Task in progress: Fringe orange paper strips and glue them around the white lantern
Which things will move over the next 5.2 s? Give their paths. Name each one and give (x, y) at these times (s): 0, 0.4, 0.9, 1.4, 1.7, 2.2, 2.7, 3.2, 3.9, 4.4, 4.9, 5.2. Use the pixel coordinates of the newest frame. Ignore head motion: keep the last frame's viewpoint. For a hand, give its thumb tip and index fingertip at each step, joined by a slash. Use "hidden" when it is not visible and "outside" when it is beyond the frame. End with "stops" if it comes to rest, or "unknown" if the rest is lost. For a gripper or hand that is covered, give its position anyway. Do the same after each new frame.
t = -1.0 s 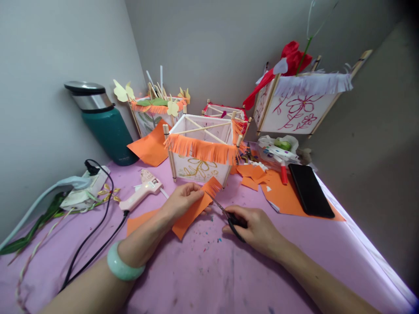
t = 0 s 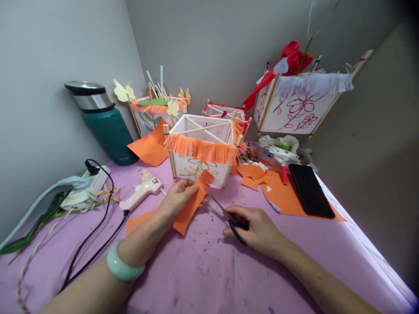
left hand: (204, 186)/(198, 188) (202, 185)/(197, 186) (207, 189)/(200, 191) (208, 190)/(201, 191) (209, 190)/(201, 192) (211, 191)/(202, 194) (210, 192)/(202, 194) (211, 192)/(203, 195) (204, 186)/(200, 188) (205, 188)/(200, 188) (207, 188)/(200, 189) (208, 189)/(202, 190)

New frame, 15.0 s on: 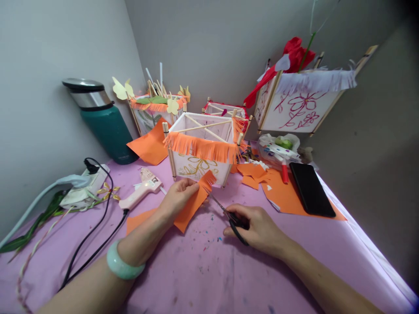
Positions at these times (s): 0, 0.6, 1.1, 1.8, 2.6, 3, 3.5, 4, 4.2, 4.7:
left hand: (203, 185)/(201, 190) (205, 186)/(200, 189) (206, 187)/(200, 189) (208, 190)/(201, 192) (210, 190)/(203, 194) (209, 190)/(203, 193) (204, 184)/(200, 187) (205, 187)/(200, 189) stops

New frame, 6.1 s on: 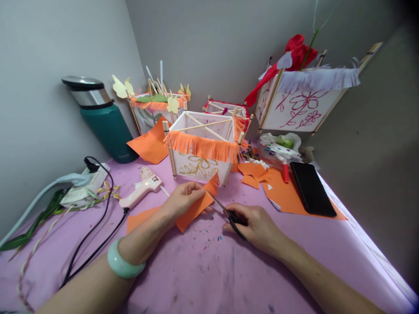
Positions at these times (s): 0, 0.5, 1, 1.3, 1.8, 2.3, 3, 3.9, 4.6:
left hand: (211, 191)/(203, 194) (205, 185)/(200, 187) (207, 187)/(202, 189) (207, 187)/(202, 189) (207, 187)/(203, 189) (211, 189)/(203, 193) (211, 190)/(204, 193) (204, 185)/(200, 187) (206, 187)/(202, 189)

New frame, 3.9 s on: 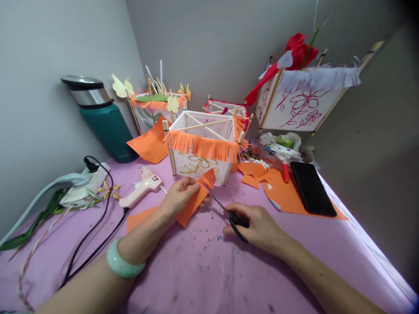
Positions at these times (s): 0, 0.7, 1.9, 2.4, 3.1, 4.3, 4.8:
left hand: (204, 185)/(200, 187) (206, 186)/(202, 189) (212, 190)/(204, 193) (212, 190)/(204, 193) (212, 190)/(204, 194) (208, 186)/(202, 189) (207, 186)/(202, 189)

